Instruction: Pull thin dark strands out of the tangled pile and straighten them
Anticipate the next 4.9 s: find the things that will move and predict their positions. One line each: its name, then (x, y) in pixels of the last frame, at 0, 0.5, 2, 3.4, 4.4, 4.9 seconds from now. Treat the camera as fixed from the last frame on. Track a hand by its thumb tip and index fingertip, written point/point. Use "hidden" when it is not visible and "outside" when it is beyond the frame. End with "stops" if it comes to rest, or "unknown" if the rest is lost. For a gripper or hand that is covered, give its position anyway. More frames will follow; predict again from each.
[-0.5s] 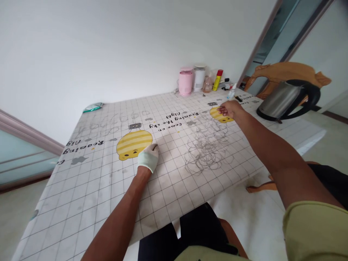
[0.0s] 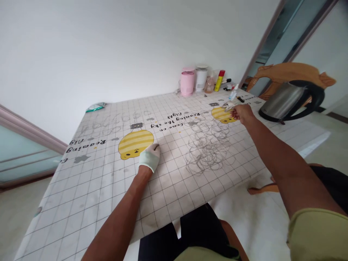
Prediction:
thin dark strand: hidden hidden (204, 128) (173, 136) (158, 146) (164, 146)
left hand: (158, 147)/(160, 145) (158, 147)/(160, 145) (158, 146)/(160, 145) (151, 137)/(160, 142) (154, 142)/(158, 137) (160, 145)/(165, 140)

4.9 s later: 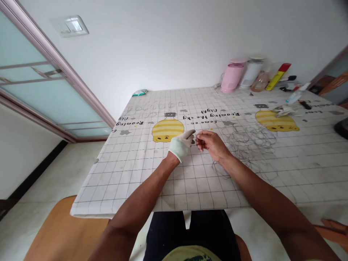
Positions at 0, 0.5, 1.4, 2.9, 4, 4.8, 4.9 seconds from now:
thin dark strand: (195, 138) (199, 139) (203, 142) (200, 141) (196, 138) (194, 134) (194, 136)
right hand: (197, 137)/(198, 140) (201, 138)/(199, 141) (209, 133)/(203, 133) (201, 140)/(200, 138) (198, 137)/(199, 143) (198, 136)/(204, 145) (196, 138)/(204, 146)

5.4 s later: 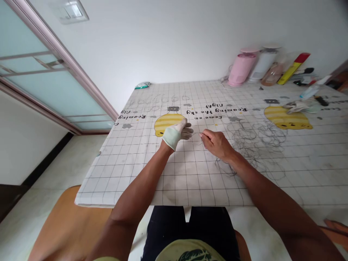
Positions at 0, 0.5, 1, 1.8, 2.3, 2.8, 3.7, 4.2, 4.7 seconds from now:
thin dark strand: (196, 133) (197, 129) (194, 134) (200, 114) (187, 105) stops
thin dark strand: hidden hidden hidden hidden hidden hidden hidden (228, 117) (254, 115)
left hand: (188, 118)/(191, 126) (186, 116)/(188, 124) (191, 127)/(189, 131) (186, 125)/(189, 133) (192, 129)/(192, 137) (192, 130)/(194, 137) (188, 130)/(190, 138) stops
right hand: (200, 135)/(208, 143) (202, 131)/(208, 140) (199, 138)/(206, 144) (205, 115)/(208, 121) (192, 104)/(194, 109) (185, 106)/(190, 106) (236, 117)/(234, 119) (228, 118)/(227, 121) (256, 106)/(257, 108)

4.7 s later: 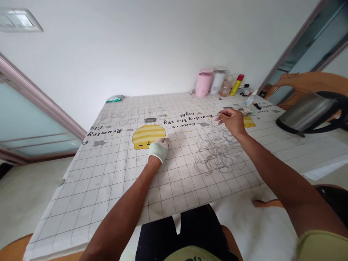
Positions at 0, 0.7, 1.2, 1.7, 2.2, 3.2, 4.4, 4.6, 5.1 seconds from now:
thin dark strand: (217, 120) (217, 114) (182, 128) (177, 138) (177, 139) (177, 143) (181, 143) (183, 142) (185, 142)
left hand: (167, 140)/(169, 146) (168, 140)/(170, 147) (168, 130)/(173, 132) (176, 139)/(179, 140) (173, 137)/(177, 136) (176, 141)/(174, 148) (178, 147)/(178, 153) (177, 149)/(177, 154) (181, 147)/(181, 155)
right hand: (217, 114)/(218, 115) (221, 106)/(224, 111) (191, 135)/(185, 135) (184, 143)/(178, 144) (180, 140)/(180, 142) (179, 147)/(180, 153) (182, 134)/(183, 143) (184, 132)/(185, 141) (188, 130)/(187, 139)

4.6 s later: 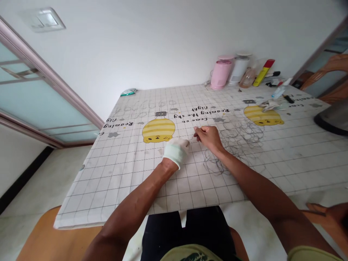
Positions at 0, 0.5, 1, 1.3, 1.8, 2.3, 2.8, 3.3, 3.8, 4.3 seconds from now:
thin dark strand: (192, 138) (195, 138) (191, 137) (191, 138) (192, 139) (195, 138) (188, 138) (190, 134) (193, 110) (182, 106)
left hand: (185, 145)/(186, 150) (190, 143)/(190, 152) (188, 140)/(190, 142) (190, 143)/(191, 146) (193, 144)/(191, 149) (192, 143)/(192, 147) (184, 135)/(186, 138) (180, 130)/(183, 134) (179, 136)/(183, 142) (182, 138)/(185, 138)
right hand: (194, 127)/(195, 138) (198, 125)/(197, 135) (196, 132)/(193, 132) (196, 136)/(191, 135) (194, 136)/(192, 137) (203, 124)/(195, 130) (190, 138)/(192, 145) (194, 135)/(197, 143) (195, 109)/(198, 112) (183, 102)/(185, 105)

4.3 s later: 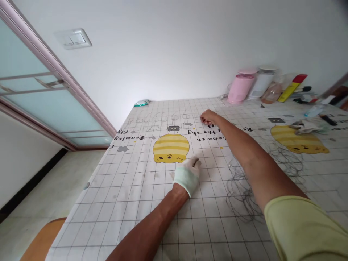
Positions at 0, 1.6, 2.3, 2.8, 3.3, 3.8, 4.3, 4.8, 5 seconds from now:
thin dark strand: hidden hidden (227, 144) (228, 145) (219, 151) (201, 164) (202, 165) (208, 165) (211, 169)
left hand: (198, 161)/(202, 161) (196, 160)/(199, 159) (201, 161)/(203, 162) (196, 160)/(199, 161) (202, 159)/(205, 160) (196, 157)/(199, 155) (200, 156)/(202, 157) (206, 163)/(207, 166) (210, 170)/(211, 173)

